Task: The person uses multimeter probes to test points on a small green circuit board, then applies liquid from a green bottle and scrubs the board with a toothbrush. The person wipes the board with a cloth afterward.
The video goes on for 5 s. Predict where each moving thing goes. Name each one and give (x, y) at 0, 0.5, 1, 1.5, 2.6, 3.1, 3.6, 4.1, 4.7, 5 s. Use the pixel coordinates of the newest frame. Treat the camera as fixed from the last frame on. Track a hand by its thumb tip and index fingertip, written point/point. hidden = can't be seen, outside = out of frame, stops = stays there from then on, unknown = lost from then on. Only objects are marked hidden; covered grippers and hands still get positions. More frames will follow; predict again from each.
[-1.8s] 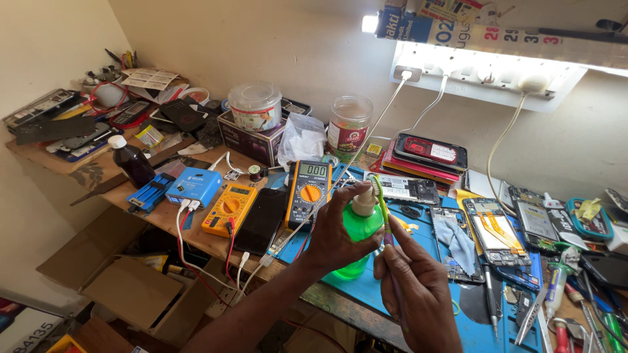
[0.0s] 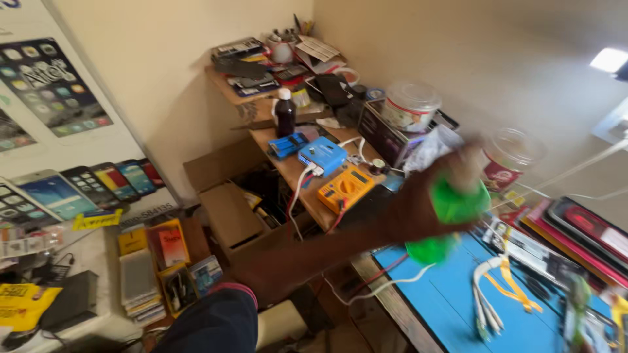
green spray bottle: (448, 211) (352, 100) (374, 138) stops
small green circuit board: (484, 333) (484, 333) (484, 333) (451, 309) (465, 325) (454, 328) (448, 318) (463, 339) (463, 338) (466, 343)
white multi-connector cable: (480, 292) (480, 292) (480, 292) (489, 282) (547, 289) stops
left hand: (471, 209)/(455, 134) (402, 71)/(373, 10) (439, 186)/(438, 151) (450, 316)/(451, 297) (469, 320)/(463, 327) (446, 329)/(463, 327) (433, 322)/(456, 317) (453, 344)/(455, 331) (455, 347)/(450, 326) outside/(454, 330)

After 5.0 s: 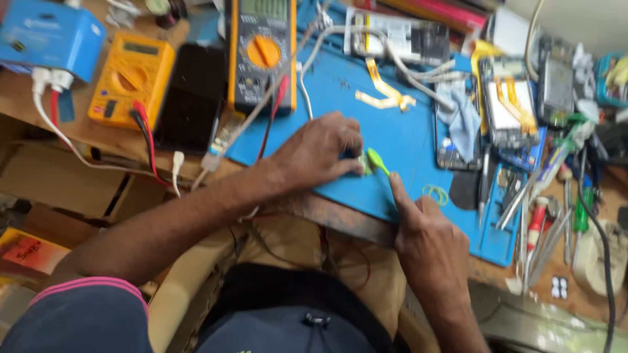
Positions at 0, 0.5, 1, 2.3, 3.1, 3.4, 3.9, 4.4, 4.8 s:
green and purple toothbrush: (388, 174) (382, 185) (388, 186) (416, 186) (405, 197) (401, 209) (399, 204) (398, 197) (424, 206)
small green circuit board: (364, 165) (357, 166) (358, 165) (364, 175) (366, 184) (361, 182) (359, 177) (360, 173) (367, 176)
left hand: (363, 176)/(353, 158) (358, 175)/(349, 160) (358, 173)/(351, 155) (355, 180)/(355, 162) (360, 186)/(352, 171) (360, 186)/(353, 171) (360, 184)/(353, 166) stops
right hand: (407, 228)/(393, 185) (405, 231)/(389, 189) (403, 221)/(391, 179) (404, 185)/(400, 169) (407, 206)/(398, 183) (401, 215)/(391, 187) (401, 208)/(388, 179) (401, 210)/(389, 185) (416, 203)/(414, 181)

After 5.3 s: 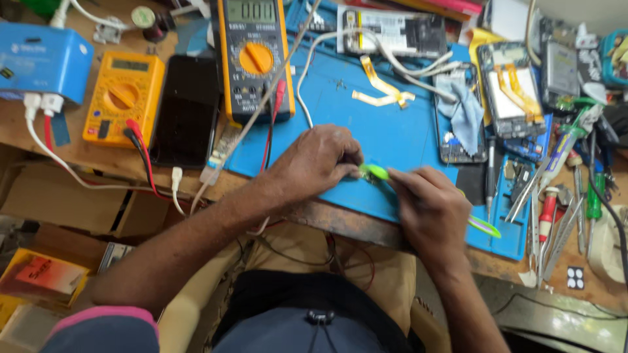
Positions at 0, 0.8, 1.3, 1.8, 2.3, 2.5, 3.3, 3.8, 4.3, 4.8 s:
green and purple toothbrush: (417, 194) (434, 209) (419, 213) (429, 195) stops
small green circuit board: (366, 174) (368, 179) (365, 180) (354, 177) (367, 172) (368, 173) (366, 170) (368, 175) (381, 180) (378, 185)
light blue cloth: (462, 110) (462, 110) (462, 110) (462, 110) (498, 109) (411, 163) (396, 156) (393, 162) (391, 155) (403, 168)
left hand: (356, 177)/(354, 164) (357, 179)/(355, 168) (359, 180)/(356, 168) (348, 174)/(349, 159) (354, 174)/(356, 158) (357, 176)/(357, 162) (361, 175)/(356, 163) (359, 180)/(361, 161) (370, 186)/(370, 162) (370, 185)/(369, 175)
right hand: (394, 182)/(393, 172) (405, 193)/(405, 180) (391, 195)/(387, 179) (399, 180)/(392, 156) (517, 115)/(523, 111) (419, 172)/(410, 150) (395, 188)/(371, 169) (394, 199)/(377, 175) (401, 157)/(400, 142) (404, 214)/(387, 191)

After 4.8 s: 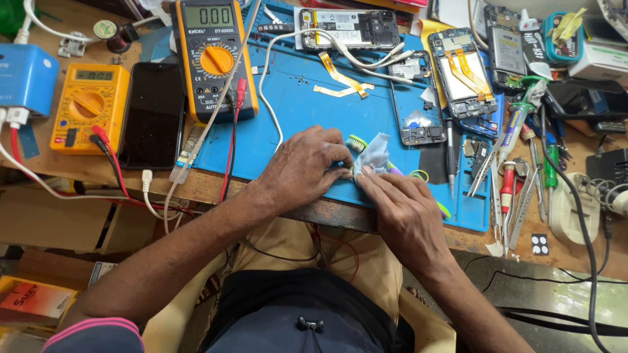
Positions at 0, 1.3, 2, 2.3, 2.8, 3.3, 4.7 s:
small green circuit board: (353, 175) (379, 125) (419, 91) (491, 100) (368, 249) (340, 246) hidden
light blue cloth: (373, 155) (386, 68) (369, 80) (358, 87) stops
left hand: (346, 175)/(344, 165) (380, 45)/(388, 44) (397, 89)/(404, 67) (275, 119)/(273, 107) (270, 255)/(275, 248) (193, 246)/(193, 239) (288, 242)/(283, 239)
right hand: (382, 200)/(362, 179) (434, 90)/(431, 74) (428, 103)/(427, 98) (492, 121)/(486, 113) (374, 255)/(374, 245) (349, 254)/(349, 247) (351, 243)/(353, 240)

